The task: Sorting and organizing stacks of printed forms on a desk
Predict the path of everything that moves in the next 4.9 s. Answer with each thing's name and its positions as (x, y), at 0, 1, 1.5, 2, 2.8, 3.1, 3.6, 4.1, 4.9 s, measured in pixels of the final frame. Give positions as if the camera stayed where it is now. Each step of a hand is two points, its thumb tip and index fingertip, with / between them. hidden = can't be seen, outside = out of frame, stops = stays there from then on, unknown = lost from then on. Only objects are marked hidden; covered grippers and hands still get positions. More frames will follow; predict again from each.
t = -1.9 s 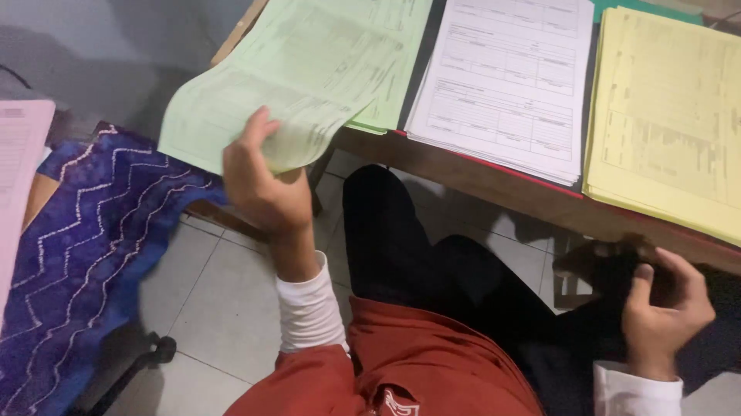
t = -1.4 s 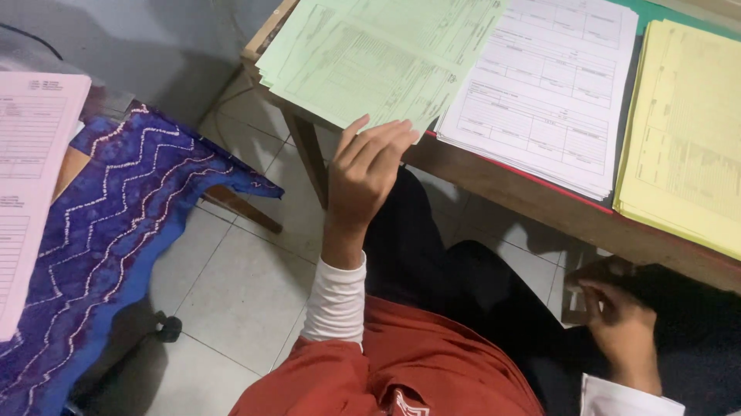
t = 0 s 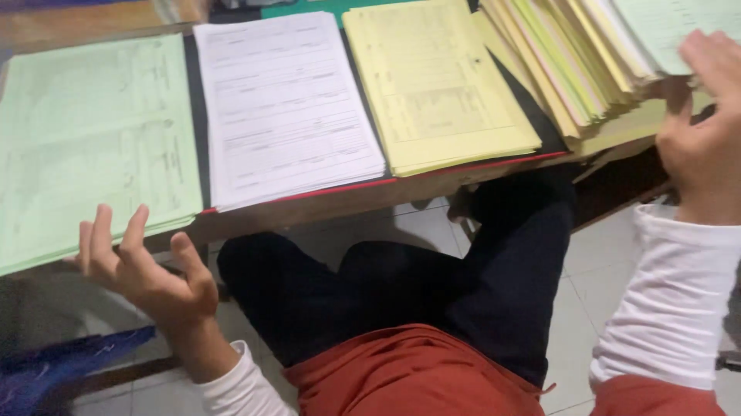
green printed form: hidden (440, 165) (405, 294) (284, 247) (135, 157) (119, 151) (105, 145) (97, 132) (97, 132)
green printed form: hidden outside hidden hidden hidden hidden hidden hidden (680, 21)
left hand: (175, 235)/(149, 210) (305, 226)/(244, 199) (222, 298)/(256, 276) (102, 340)/(97, 331) (182, 244)/(151, 212) (182, 227)/(140, 195) (171, 209)/(132, 177) (214, 228)/(186, 205) (235, 222)/(204, 205)

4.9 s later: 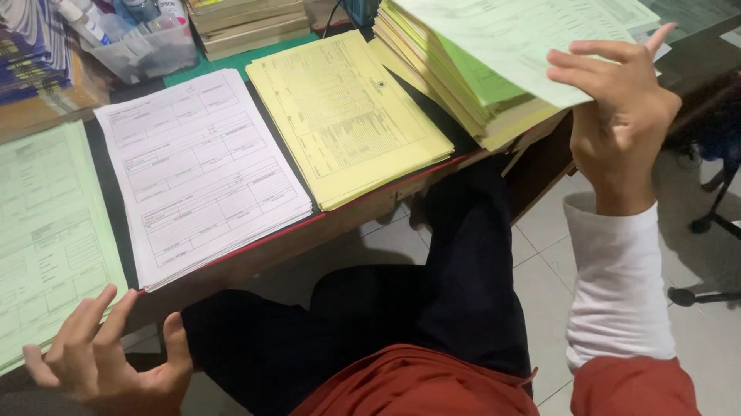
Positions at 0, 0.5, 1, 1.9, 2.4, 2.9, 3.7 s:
green printed form: (527, 35) (328, 290) (211, 327) outside outside outside outside
green printed form: hidden (468, 76) hidden hidden hidden (495, 59) (292, 313)
left hand: (170, 307)/(133, 300) (233, 305)/(93, 298) outside (111, 331)/(17, 326) (78, 305)/(9, 303) (136, 315)/(93, 294) (209, 314)/(69, 312)
right hand: (576, 79)/(545, 83) (499, 289)/(485, 303) unknown

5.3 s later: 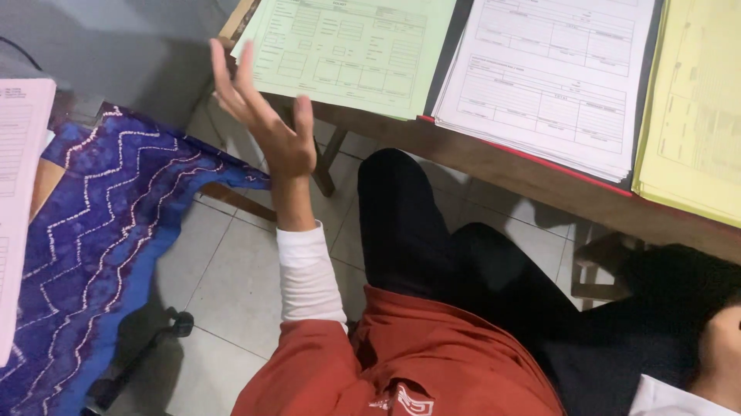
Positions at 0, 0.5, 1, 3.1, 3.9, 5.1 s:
green printed form: (347, 40) (358, 32) (435, 18) hidden hidden hidden
green printed form: hidden hidden outside (381, 79) (348, 65) (467, 8)
left hand: (303, 96)/(245, 45) (272, 52)/(256, 36) (396, 122)/(380, 89) (336, 163)/(324, 116) (359, 100)/(368, 92) (426, 135)/(387, 72)

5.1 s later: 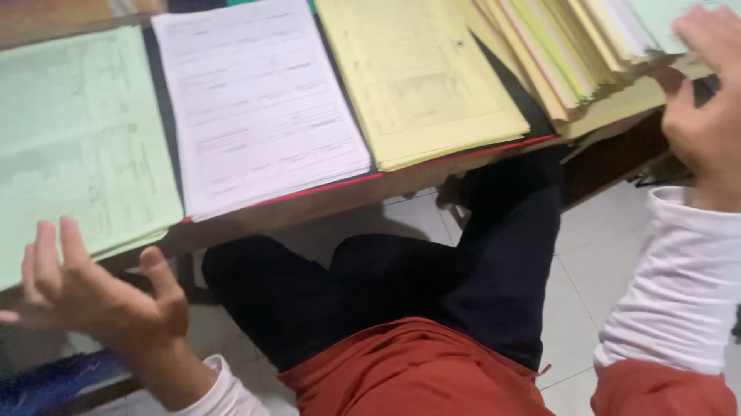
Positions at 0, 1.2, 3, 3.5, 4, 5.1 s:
green printed form: hidden (349, 237) (100, 166) (49, 154) stops
green printed form: hidden (689, 28) (689, 28) (689, 28) (689, 28) (412, 259)
left hand: (143, 252)/(70, 218) (231, 286)/(217, 286) (139, 245)/(133, 214) (165, 236)/(127, 202) (175, 250)/(145, 221) (255, 275)/(210, 228)

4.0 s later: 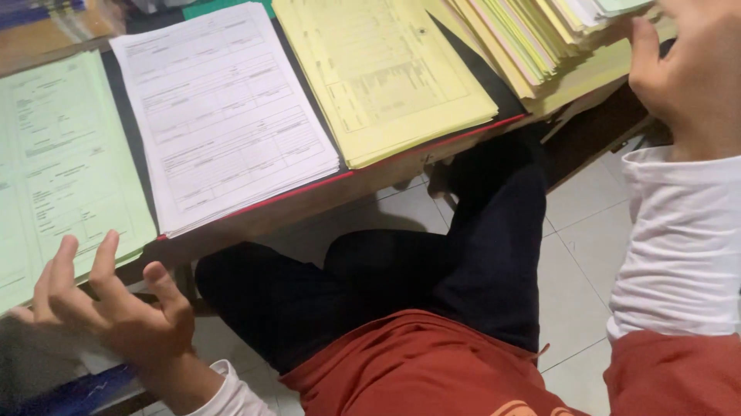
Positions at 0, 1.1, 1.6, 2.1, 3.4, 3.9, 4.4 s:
green printed form: (625, 5) (385, 252) (82, 242) (67, 192) (52, 197) (34, 168) (34, 168)
left hand: (145, 267)/(117, 240) (227, 283)/(176, 241) (33, 357)/(21, 342) (82, 295)/(57, 311) (103, 257)/(76, 238) (98, 252)/(73, 226) (137, 259)/(101, 238)
right hand: (631, 22)/(637, 1) (599, 323)/(545, 297) (448, 191)/(456, 185) (487, 161)/(492, 155) unknown

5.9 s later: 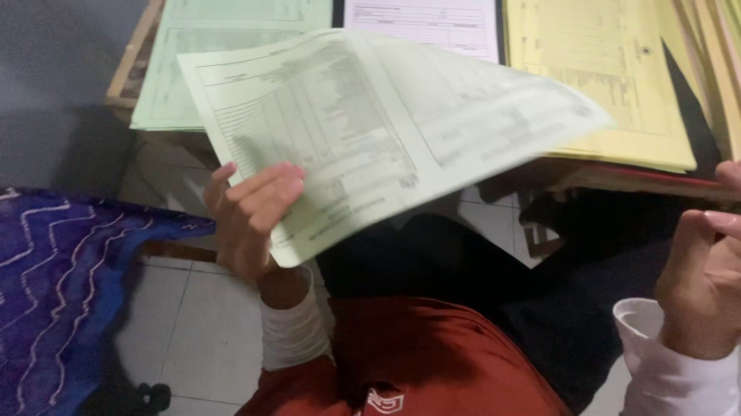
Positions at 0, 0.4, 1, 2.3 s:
green printed form: (376, 127) (228, 97) (223, 76) (228, 78)
left hand: (288, 204)/(298, 188) (253, 144)/(240, 128) (251, 113)/(267, 88) (126, 99)/(125, 82)

